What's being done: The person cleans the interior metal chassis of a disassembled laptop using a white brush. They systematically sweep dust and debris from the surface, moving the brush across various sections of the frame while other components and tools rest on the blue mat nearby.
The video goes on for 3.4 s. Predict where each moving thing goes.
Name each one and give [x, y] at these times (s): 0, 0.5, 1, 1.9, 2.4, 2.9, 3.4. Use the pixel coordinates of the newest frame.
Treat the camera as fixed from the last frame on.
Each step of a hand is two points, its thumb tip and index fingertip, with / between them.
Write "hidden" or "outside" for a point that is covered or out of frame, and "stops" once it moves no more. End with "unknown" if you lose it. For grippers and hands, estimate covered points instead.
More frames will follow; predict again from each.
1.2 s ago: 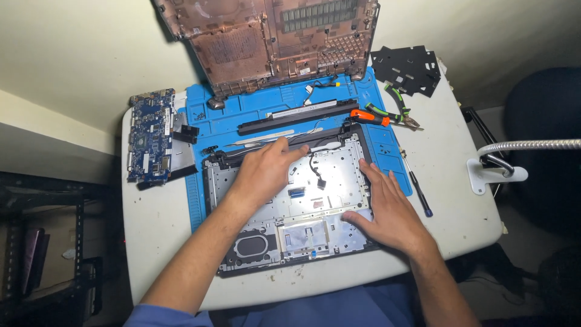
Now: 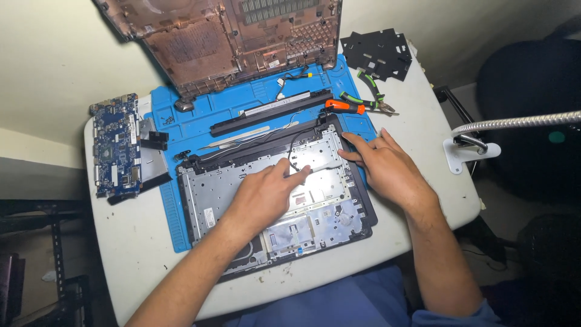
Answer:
white cleaning brush: [321, 168] [343, 194] [334, 206] [349, 218] [284, 195] [291, 203] [297, 206]
left hand: [291, 185]/[310, 180] [307, 198]/[326, 194] [300, 209]/[320, 209] [312, 220]/[331, 220] [243, 218]/[265, 201] [250, 225]/[273, 208] [256, 227]/[279, 210]
right hand: [364, 162]/[346, 137] [358, 165]/[348, 139] [342, 181]/[344, 143] [342, 182]/[344, 145] [358, 250]/[374, 233] [364, 236]/[367, 234] [363, 239]/[372, 233]

